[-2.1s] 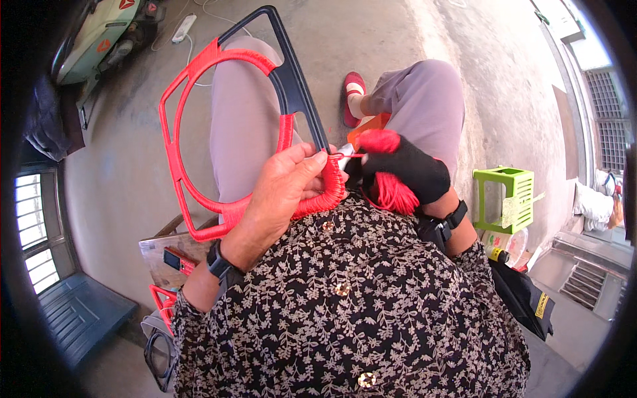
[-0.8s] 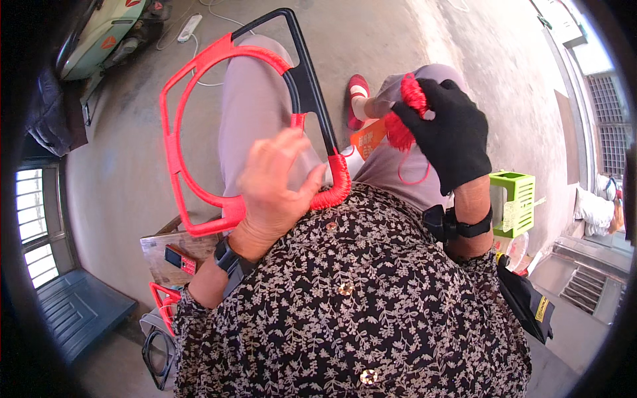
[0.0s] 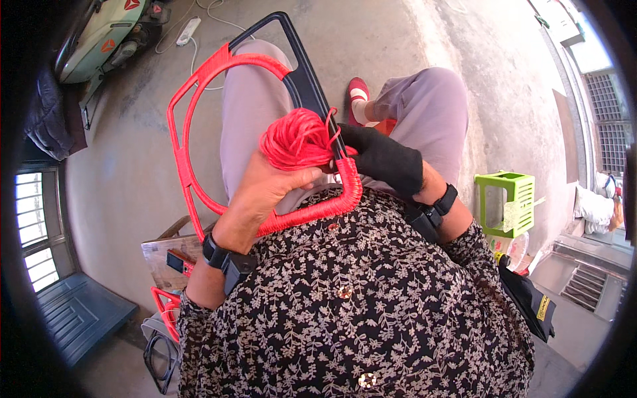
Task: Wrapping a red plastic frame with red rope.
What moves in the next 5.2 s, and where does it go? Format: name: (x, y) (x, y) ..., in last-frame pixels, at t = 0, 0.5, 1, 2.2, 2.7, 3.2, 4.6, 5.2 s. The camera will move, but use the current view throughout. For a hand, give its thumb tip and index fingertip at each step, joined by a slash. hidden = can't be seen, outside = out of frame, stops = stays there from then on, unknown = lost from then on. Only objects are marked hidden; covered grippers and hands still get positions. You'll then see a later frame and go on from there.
bundle of red rope: (298, 142) (499, 149) (415, 154) (454, 169) (390, 162) (397, 164) (324, 152) (314, 182)
left hand: (319, 170)/(310, 135) (325, 163)/(319, 127) (321, 143)/(295, 109) (343, 172)/(336, 169) (342, 172)/(336, 165) (340, 167)/(337, 163) (311, 110)/(341, 128) (308, 120)/(331, 130)
right hand: (332, 166)/(319, 143) (521, 146)/(508, 132) (400, 149)/(391, 130) (431, 174)/(432, 161) (371, 177)/(367, 161) (384, 184)/(376, 153) (336, 173)/(318, 131) (331, 187)/(317, 152)

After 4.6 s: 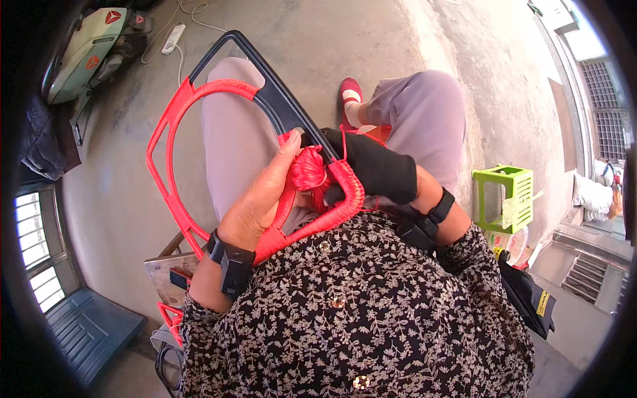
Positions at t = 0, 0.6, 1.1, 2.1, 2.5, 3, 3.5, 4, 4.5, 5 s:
bundle of red rope: (312, 173) (303, 208) (493, 133) (410, 138) (427, 127) (292, 149) (328, 155) (509, 141) (422, 148) (389, 154)
left hand: (294, 131)/(329, 146) (293, 139)/(318, 146) (314, 154)/(316, 146) (324, 162)/(329, 167) (308, 149)/(324, 155) (304, 158)/(308, 131) (330, 187)/(326, 138) (330, 171)/(330, 156) (328, 165)/(326, 163) (334, 168)/(331, 163)
right hand: (325, 193)/(304, 149) (321, 209)/(303, 178) (484, 119)/(485, 113) (411, 108)/(408, 114) (417, 105)/(418, 100) (357, 132)/(342, 123) (369, 146)/(361, 127) (473, 118)/(460, 105) (402, 134)/(392, 122) (361, 166)/(362, 149)

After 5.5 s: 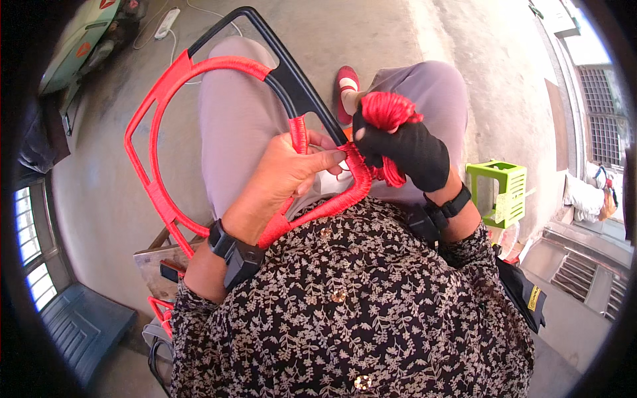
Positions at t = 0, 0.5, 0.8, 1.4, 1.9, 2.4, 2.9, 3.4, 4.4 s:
bundle of red rope: (389, 129) (468, 116) (484, 131) (320, 162) (363, 120) (485, 127) (389, 167) (404, 145) (363, 153)
left hand: (336, 154)/(329, 149) (320, 145)/(321, 160) (316, 140)/(321, 154) (299, 116)/(330, 136) (306, 130)/(309, 122) (315, 135)/(320, 128) (324, 147)/(321, 145) (318, 150)/(316, 148) (335, 196)/(310, 134)
right hand: (354, 137)/(358, 136) (492, 97)/(466, 85) (503, 115)/(478, 97) (346, 140)/(339, 97) (362, 128)/(362, 81) (503, 119)/(488, 103) (366, 157)/(358, 154) (394, 115)/(386, 117) (335, 155)/(331, 132)

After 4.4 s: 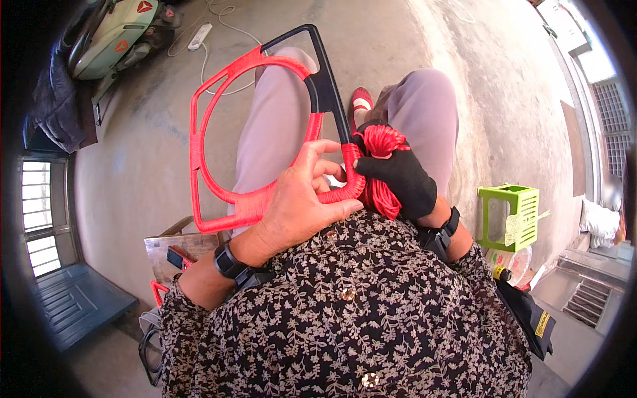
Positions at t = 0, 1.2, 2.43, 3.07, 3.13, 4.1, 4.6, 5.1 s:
red and black plastic frame: (269, 134) (279, 135) (270, 130) (281, 136) (283, 136) (277, 139) (279, 138) (273, 138)
bundle of red rope: (382, 167) (389, 178) (455, 170) (434, 118) (392, 111) (391, 135) (474, 174) (401, 164)
left hand: (354, 206)/(334, 147) (360, 213)/(348, 165) (336, 179)/(328, 177) (316, 131)/(340, 139) (316, 130)/(339, 133) (344, 176)/(345, 137) (348, 162)/(349, 152) (352, 162)/(345, 158)
right hand: (356, 167)/(353, 146) (367, 184)/(364, 167) (459, 137)/(445, 134) (431, 114)/(441, 95) (403, 124)/(400, 101) (392, 142)/(393, 124) (486, 158)/(473, 142) (376, 166)/(376, 150)

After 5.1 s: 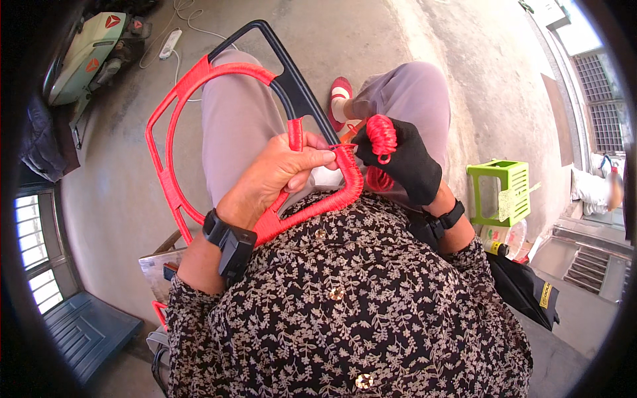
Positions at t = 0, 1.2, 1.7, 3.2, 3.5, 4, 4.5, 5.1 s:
bundle of red rope: (381, 149) (401, 144) (443, 128) (445, 146) (381, 185) (318, 151) (362, 115) (489, 147)
left hand: (329, 153)/(323, 149) (332, 156)/(323, 153) (319, 142)/(317, 151) (285, 112)/(308, 127) (290, 113)/(310, 127) (292, 116)/(323, 126) (298, 126)/(307, 124) (313, 142)/(313, 143)
right hand: (356, 154)/(354, 137) (375, 138)/(370, 127) (460, 101)/(438, 96) (447, 153)/(441, 125) (376, 192)/(362, 168) (360, 104)/(371, 66) (358, 110)/(354, 79) (496, 127)/(489, 124)

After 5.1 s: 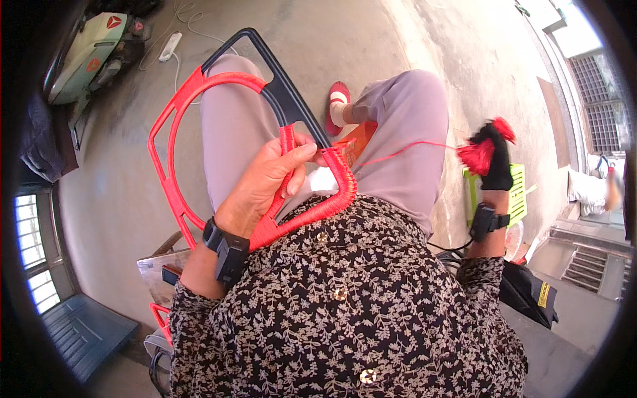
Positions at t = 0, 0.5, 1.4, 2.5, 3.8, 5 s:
bundle of red rope: (484, 148) (394, 152) (402, 93) (361, 131) (402, 144) (366, 190)
left hand: (310, 144)/(311, 145) (313, 147)/(312, 150) (288, 131)/(308, 140) (323, 177)/(325, 134) (324, 155)/(317, 153) (286, 112)/(303, 128)
right hand: (490, 128)/(483, 126) (395, 127)/(375, 121) (404, 95)/(402, 74) (383, 126)/(381, 109) (395, 116)/(385, 125) (356, 191)/(343, 169)

